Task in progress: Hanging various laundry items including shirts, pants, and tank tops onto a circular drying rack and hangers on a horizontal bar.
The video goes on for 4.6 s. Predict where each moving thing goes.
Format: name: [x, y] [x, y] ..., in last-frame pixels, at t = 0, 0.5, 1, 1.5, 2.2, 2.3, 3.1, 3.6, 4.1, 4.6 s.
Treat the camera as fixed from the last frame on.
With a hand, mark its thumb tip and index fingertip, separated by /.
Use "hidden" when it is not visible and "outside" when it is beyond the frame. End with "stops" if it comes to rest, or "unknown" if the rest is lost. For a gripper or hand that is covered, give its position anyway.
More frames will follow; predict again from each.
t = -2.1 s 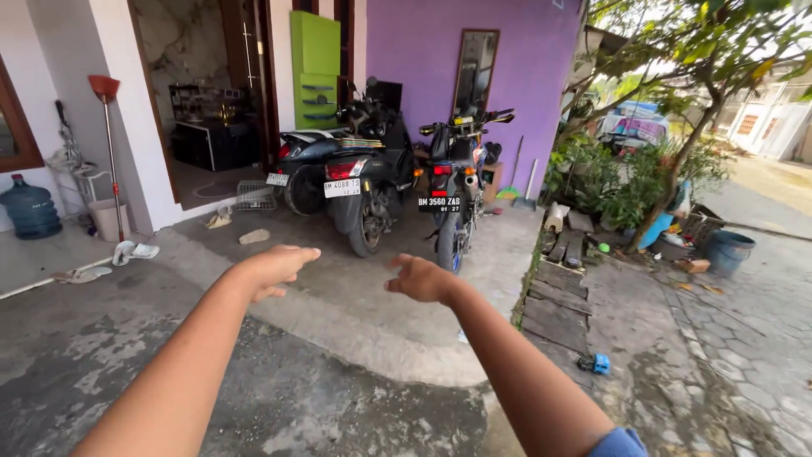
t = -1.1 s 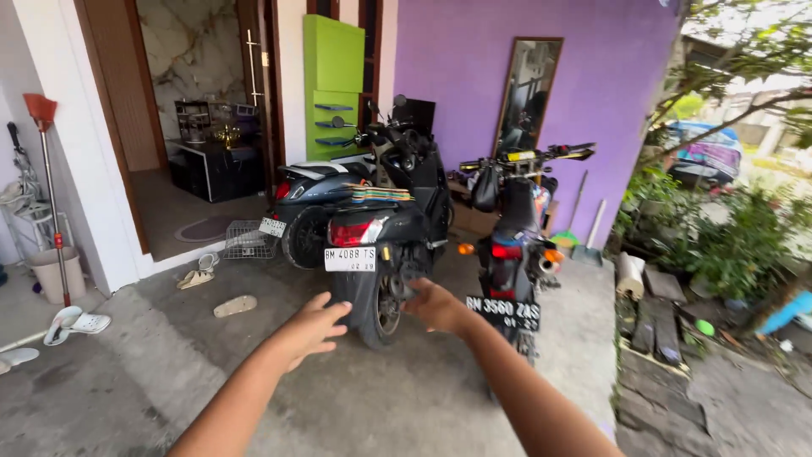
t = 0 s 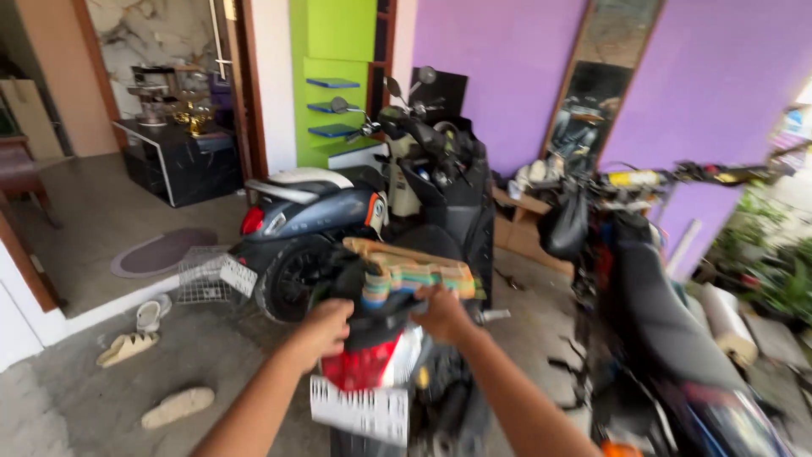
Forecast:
bunch of colorful hangers: [412, 272] [426, 293] [413, 299] [268, 331] outside hidden hidden hidden hidden hidden
left hand: [350, 308]/[352, 308] [352, 330]/[354, 344] [330, 314]/[340, 325] [271, 274]/[262, 272] outside unknown
right hand: [412, 323]/[419, 298] [390, 342]/[372, 290] [361, 329]/[349, 281] [225, 262]/[222, 226] unknown

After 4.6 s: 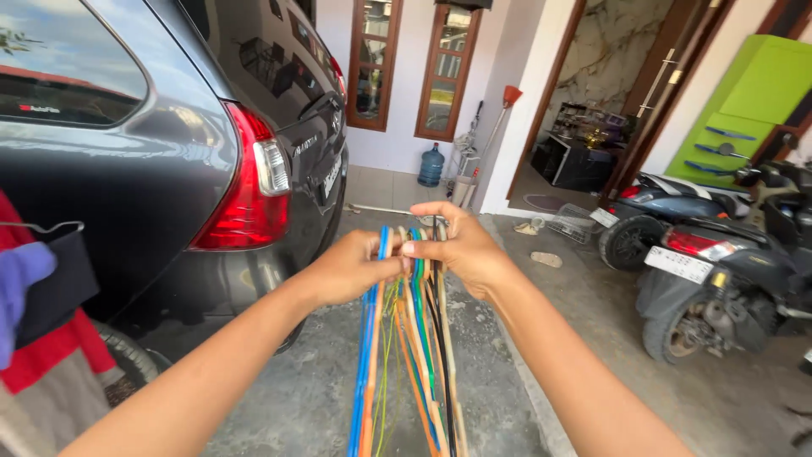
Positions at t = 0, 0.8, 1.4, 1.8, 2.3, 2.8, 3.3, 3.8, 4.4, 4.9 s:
bunch of colorful hangers: [406, 336] outside hidden hidden hidden hidden hidden hidden hidden hidden
left hand: [405, 264]/[412, 265] outside unknown
right hand: [407, 249]/[411, 211] outside unknown

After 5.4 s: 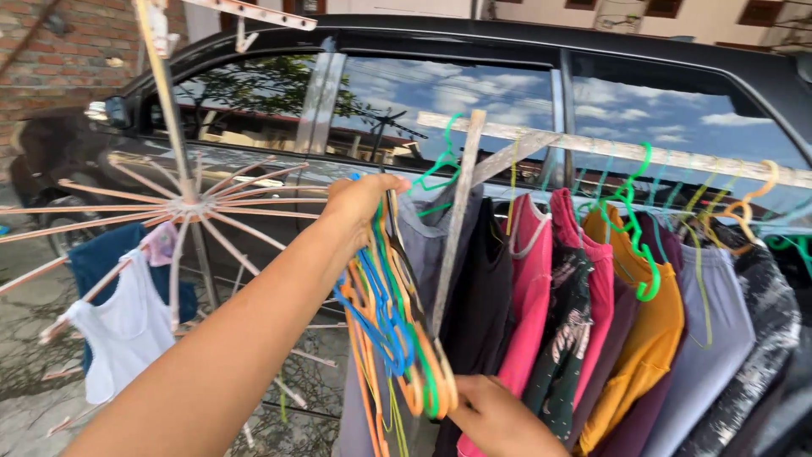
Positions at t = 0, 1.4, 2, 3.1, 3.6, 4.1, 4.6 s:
bunch of colorful hangers: [393, 311] [461, 305] [373, 316] [308, 293] [331, 246] [367, 219] [410, 186]
orange plastic hanger: hidden [529, 364] [605, 297] [354, 303] [375, 219] [392, 184] [411, 148]
purple-gray pants on a green hanger: [425, 273] [425, 273] [425, 273] [425, 273] [413, 280] [431, 246] [438, 231]
left hand: [402, 179]/[395, 189] [433, 194]/[407, 207] [385, 231]/[372, 240] [339, 213]/[333, 212] [359, 171]/[350, 172] [399, 148]/[389, 149] [443, 120]/[439, 121]
right hand: [441, 406]/[430, 396] [643, 440]/[612, 420] outside/[748, 420] [410, 303]/[409, 288] [413, 200]/[423, 188] [442, 180]/[445, 164] [457, 197]/[455, 178]

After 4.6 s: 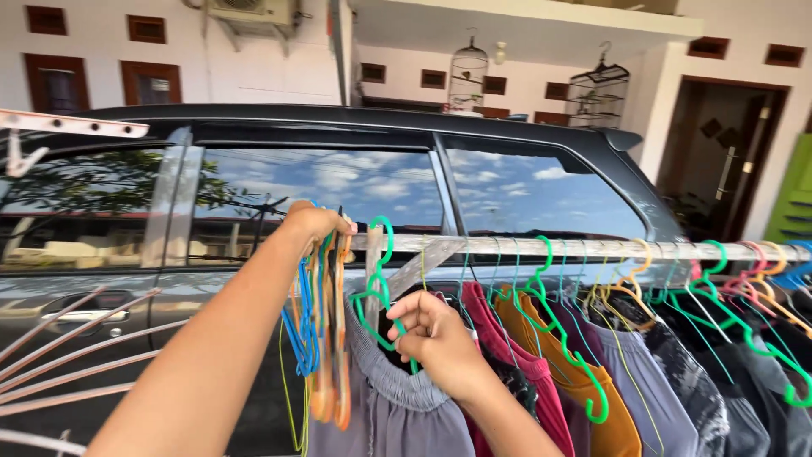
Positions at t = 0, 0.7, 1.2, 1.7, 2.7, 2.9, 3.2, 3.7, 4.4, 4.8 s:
bunch of colorful hangers: [321, 317] [315, 318] [304, 324] [312, 326] [321, 326] [324, 323] [309, 332] [311, 333] [299, 337] [302, 334]
orange plastic hanger: [343, 324] [336, 328] [324, 342] stops
purple-gray pants on a green hanger: [387, 406] [385, 404] [393, 415] [439, 419] [470, 414] [481, 410] [462, 395] [441, 400] [433, 409] [433, 409]
left hand: [352, 229]/[347, 228] [320, 206]/[315, 235] [312, 210]/[303, 234] [318, 221]/[325, 232] [306, 221]/[306, 244] [298, 221]/[303, 244] [302, 225]/[317, 243] [298, 224]/[322, 241] [293, 225]/[322, 236] [288, 228]/[317, 241]
right hand: [401, 344]/[393, 318] [389, 362]/[383, 332] [386, 362]/[380, 334] [472, 375]/[464, 347] [491, 334]/[490, 307] [490, 336]/[495, 307] [471, 311]/[473, 285] [405, 294]/[402, 279] [299, 243]/[290, 223] [289, 246]/[297, 231]

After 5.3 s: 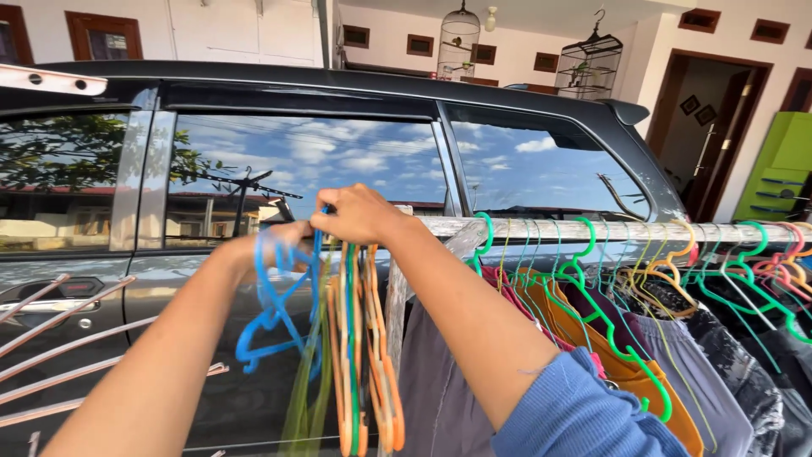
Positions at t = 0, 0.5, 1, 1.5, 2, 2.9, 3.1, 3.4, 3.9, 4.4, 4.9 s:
bunch of colorful hangers: [336, 330] [339, 333] [344, 335] [356, 332] [363, 323] [338, 319] [364, 309] stops
left hand: [316, 227]/[327, 246] [324, 265]/[336, 258] [317, 265]/[323, 250] [338, 258]/[337, 245] [331, 258]/[338, 247] [283, 282]/[278, 286] [237, 316]/[238, 313] outside outside outside outside
right hand: [315, 220]/[321, 214] [321, 222]/[322, 216] [320, 233]/[325, 203] [350, 224]/[322, 191] [344, 209]/[322, 191] [360, 252]/[339, 211] [346, 282]/[327, 243] outside outside outside outside

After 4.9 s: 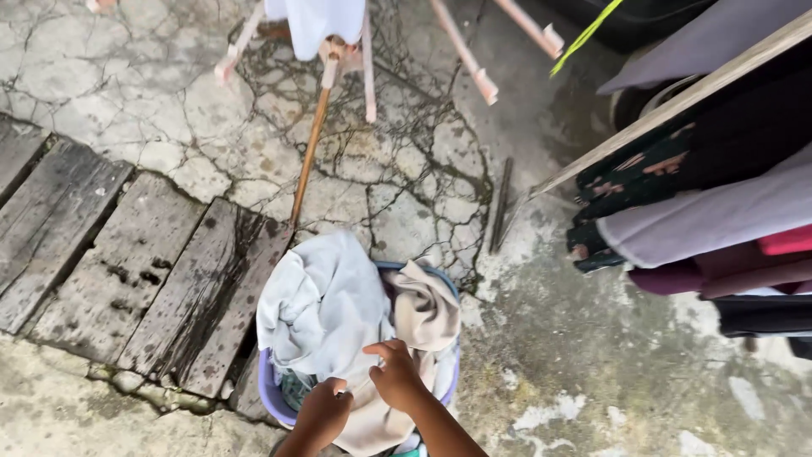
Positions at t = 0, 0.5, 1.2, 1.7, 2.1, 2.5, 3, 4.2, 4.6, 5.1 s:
light gray drawstring sweatpants: [324, 305] [309, 317] [319, 354] [358, 284] [373, 256] [445, 241] hidden hidden hidden hidden
left hand: [350, 395]/[343, 387] [309, 367]/[291, 358] [229, 397]/[220, 288] outside unknown
right hand: [374, 374]/[365, 357] [302, 340]/[291, 333] [381, 362]/[372, 337] unknown

